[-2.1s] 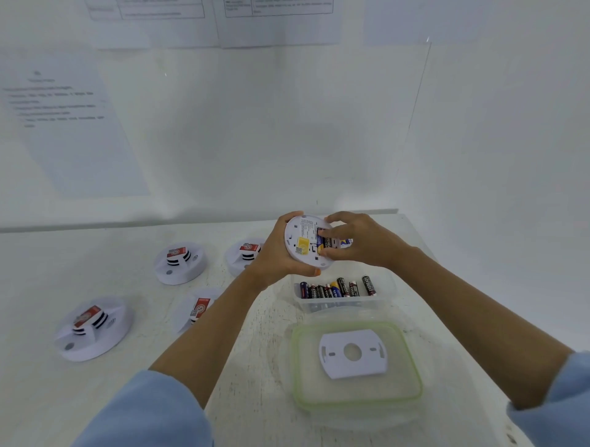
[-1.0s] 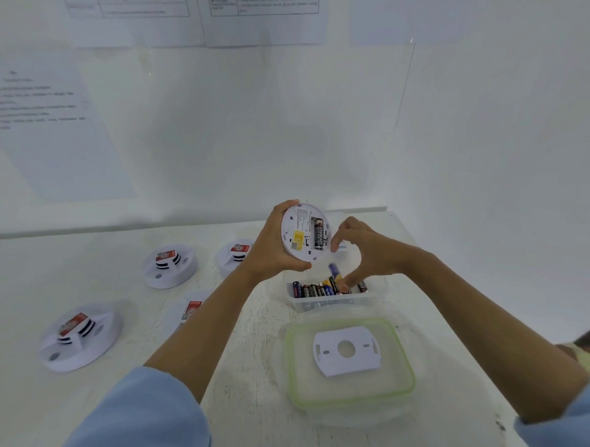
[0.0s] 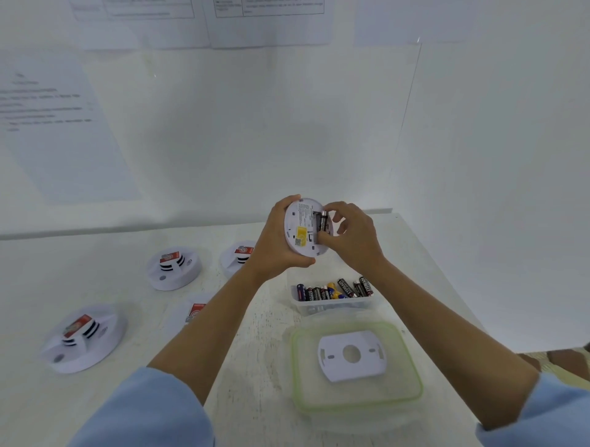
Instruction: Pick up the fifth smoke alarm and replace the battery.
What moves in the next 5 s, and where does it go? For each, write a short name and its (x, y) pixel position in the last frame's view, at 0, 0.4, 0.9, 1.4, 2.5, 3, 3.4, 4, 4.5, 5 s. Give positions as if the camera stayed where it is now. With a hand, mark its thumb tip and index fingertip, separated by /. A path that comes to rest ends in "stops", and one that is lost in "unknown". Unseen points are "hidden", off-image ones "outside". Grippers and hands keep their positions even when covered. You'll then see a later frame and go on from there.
black battery: (324, 224) (355, 281) (348, 288) stops
blue and yellow battery: hidden (339, 242) (336, 228) (334, 216) (312, 223) (317, 226) (307, 224) (312, 219) (306, 222) (314, 225)
blue and yellow battery: hidden hidden hidden (344, 241) (344, 241) (344, 241) (344, 241) (337, 220) (331, 198) (323, 222)
right hand: (318, 233)/(322, 212) (348, 271)/(344, 262) (334, 243)/(339, 236) (329, 216)/(333, 207) (319, 237)/(312, 223) (320, 245)/(314, 221) (342, 208)/(335, 203) (338, 235)/(335, 235) (336, 208)/(334, 193) (319, 223)/(316, 203)

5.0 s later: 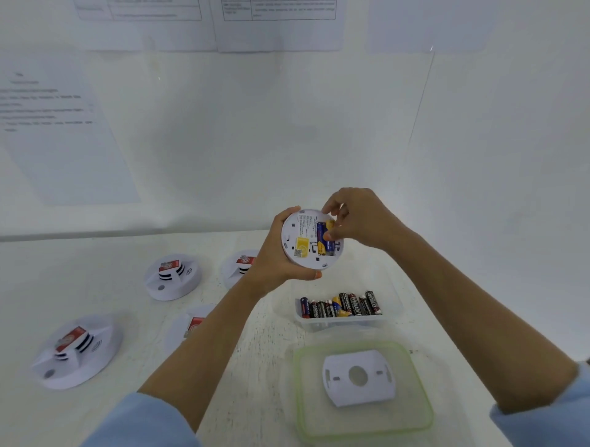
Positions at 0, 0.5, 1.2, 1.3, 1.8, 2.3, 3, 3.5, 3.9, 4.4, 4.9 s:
white round smoke alarm: (312, 240) (306, 232) (295, 291) (296, 302) (299, 322) (316, 291) (306, 251) (302, 242) (315, 239) (263, 263) (93, 274)
white mounting plate: (359, 377) (359, 377) (359, 377) (359, 377) (354, 374) (321, 292) (308, 250) (306, 240) hidden hidden hidden
blue and yellow battery: (321, 239) (316, 230) (306, 291) (307, 302) (312, 324) hidden hidden hidden hidden hidden hidden
blue and yellow battery: (330, 235) (324, 230) (317, 295) (317, 307) (323, 329) hidden hidden hidden hidden hidden hidden
left hand: (320, 276)/(302, 215) (322, 272)/(298, 210) (305, 342)/(285, 258) (304, 356)/(284, 268) (308, 384)/(285, 289) (335, 345)/(304, 254) (312, 293)/(298, 222) (316, 281)/(293, 218) (332, 271)/(311, 200) (248, 265)/(241, 237) (74, 279)/(79, 245)
right hand: (326, 236)/(323, 215) (324, 230)/(316, 212) (360, 366)/(344, 337) (366, 394)/(346, 351) (367, 401)/(349, 344) (324, 326)/(310, 263) (312, 271)/(298, 226) (306, 257)/(300, 221) (306, 247)/(314, 212) (283, 256)/(265, 242) (83, 300)/(115, 247)

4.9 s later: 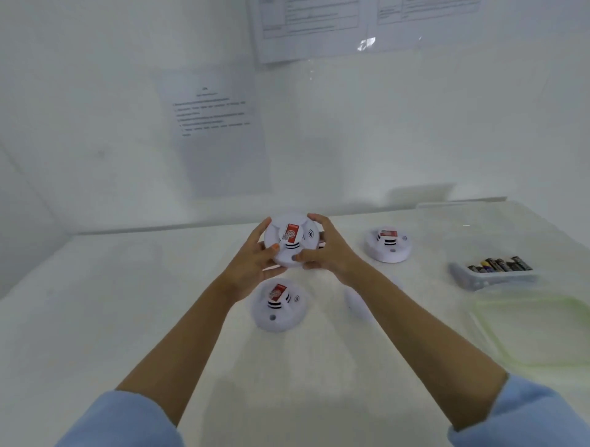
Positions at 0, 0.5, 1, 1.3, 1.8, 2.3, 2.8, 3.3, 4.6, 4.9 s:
white round smoke alarm: (291, 240) (250, 245) stops
left hand: (281, 243)/(274, 218) (237, 248)/(234, 227) (238, 249)/(237, 230) stops
right hand: (293, 258)/(303, 219) (249, 261)/(259, 228) (245, 260)/(261, 229) (245, 259)/(260, 227) (251, 257)/(257, 229) (254, 257)/(253, 235) stops

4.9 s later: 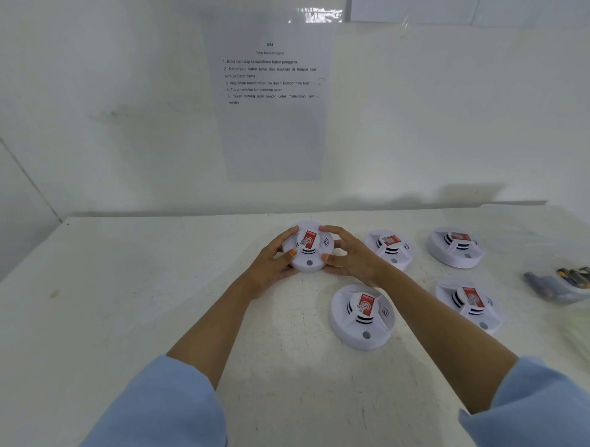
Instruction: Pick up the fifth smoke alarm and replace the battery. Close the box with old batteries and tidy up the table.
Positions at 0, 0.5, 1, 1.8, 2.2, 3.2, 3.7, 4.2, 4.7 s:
white round smoke alarm: (308, 246) (308, 246) (307, 252) (300, 255) stops
clear lid with green rim: (579, 332) (579, 332) (579, 332) (579, 332) (579, 332) (579, 332) outside outside (584, 207)
left hand: (297, 250)/(300, 228) (298, 249)/(299, 229) (299, 251)/(298, 233) (371, 231)/(367, 211) (492, 252)/(475, 231) outside (578, 356)/outside outside (532, 204)/(530, 190)
right hand: (320, 258)/(317, 231) (320, 258)/(317, 232) (322, 265)/(317, 240) (386, 239)/(383, 218) (509, 257)/(495, 236) outside outside outside outside

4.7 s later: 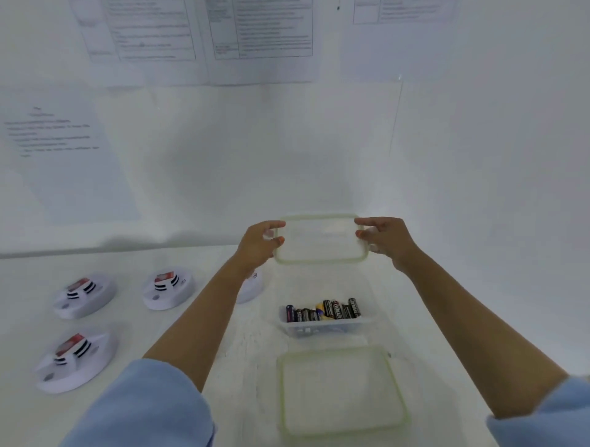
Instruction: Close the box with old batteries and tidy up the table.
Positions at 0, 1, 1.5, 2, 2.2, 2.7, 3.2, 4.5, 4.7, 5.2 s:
clear lid with green rim: (341, 391) (341, 391) (341, 391) (341, 391) (341, 391) (341, 391) (341, 391) (341, 391) (338, 390) (333, 310)
left hand: (282, 237)/(287, 224) (283, 248)/(280, 235) (282, 243)/(273, 232) (286, 247)/(273, 230) (312, 255)/(305, 217) (310, 270)/(318, 227) (311, 247)/(311, 234) (252, 424)/(290, 396) (260, 428)/(287, 410) (275, 299)/(279, 304)
right hand: (356, 233)/(355, 220) (347, 242)/(344, 234) (348, 239)/(346, 231) (348, 241)/(345, 222) (337, 230)/(332, 207) (308, 230)/(301, 221) (313, 222)/(306, 217) (430, 413)/(382, 390) (420, 432)/(395, 421) (388, 295)/(387, 292)

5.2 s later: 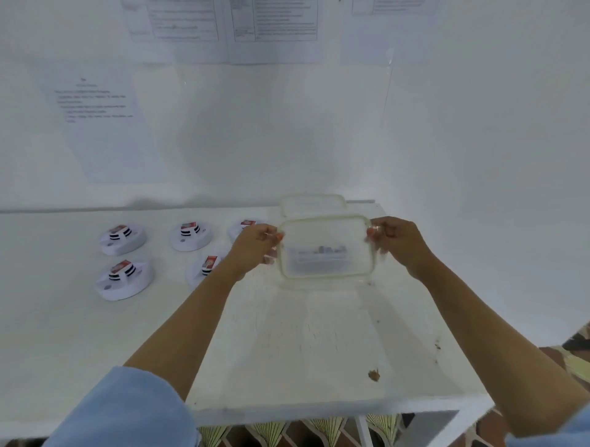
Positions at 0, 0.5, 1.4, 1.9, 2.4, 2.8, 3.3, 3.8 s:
left hand: (282, 232)/(285, 237) (286, 230)/(283, 233) (288, 234)/(282, 233) (291, 230)/(280, 230) (299, 242)/(280, 215) (319, 268)/(321, 222) (315, 266)/(318, 227) (319, 264)/(317, 233)
right hand: (369, 230)/(367, 227) (352, 228)/(353, 230) (355, 226)/(351, 234) (353, 224)/(361, 218) (344, 229)/(353, 212) (319, 226)/(314, 215) (317, 225)/(317, 221) (327, 266)/(319, 237)

